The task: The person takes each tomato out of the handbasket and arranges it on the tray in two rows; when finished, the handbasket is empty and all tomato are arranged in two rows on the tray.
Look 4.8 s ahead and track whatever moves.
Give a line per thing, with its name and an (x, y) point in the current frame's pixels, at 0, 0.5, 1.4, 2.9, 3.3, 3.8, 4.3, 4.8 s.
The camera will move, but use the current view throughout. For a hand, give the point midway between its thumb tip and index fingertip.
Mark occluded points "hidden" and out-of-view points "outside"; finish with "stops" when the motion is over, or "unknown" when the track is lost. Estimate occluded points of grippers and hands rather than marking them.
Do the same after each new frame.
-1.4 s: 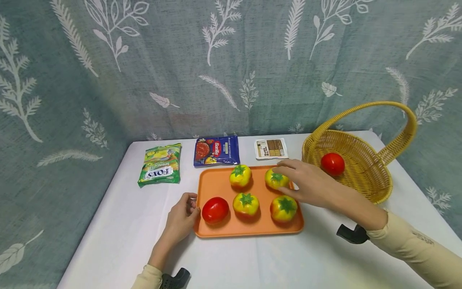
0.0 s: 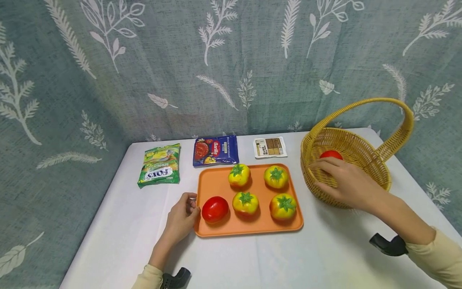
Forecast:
right hand: (306, 175) (322, 167) (321, 165) (320, 162) (325, 162) stops

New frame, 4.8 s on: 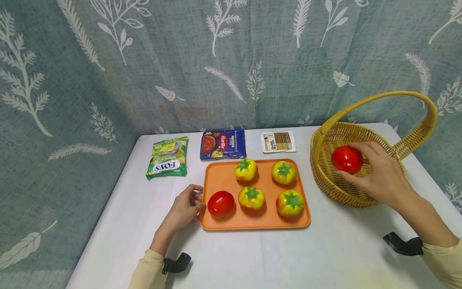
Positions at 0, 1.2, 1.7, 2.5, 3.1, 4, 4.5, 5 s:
red tomato: (347, 160) (310, 165) (287, 162) (265, 160) (245, 160) (225, 157) (216, 159) (215, 165)
right hand: (337, 161) (300, 166) (277, 166) (254, 163) (235, 163) (213, 160) (206, 162) (206, 166)

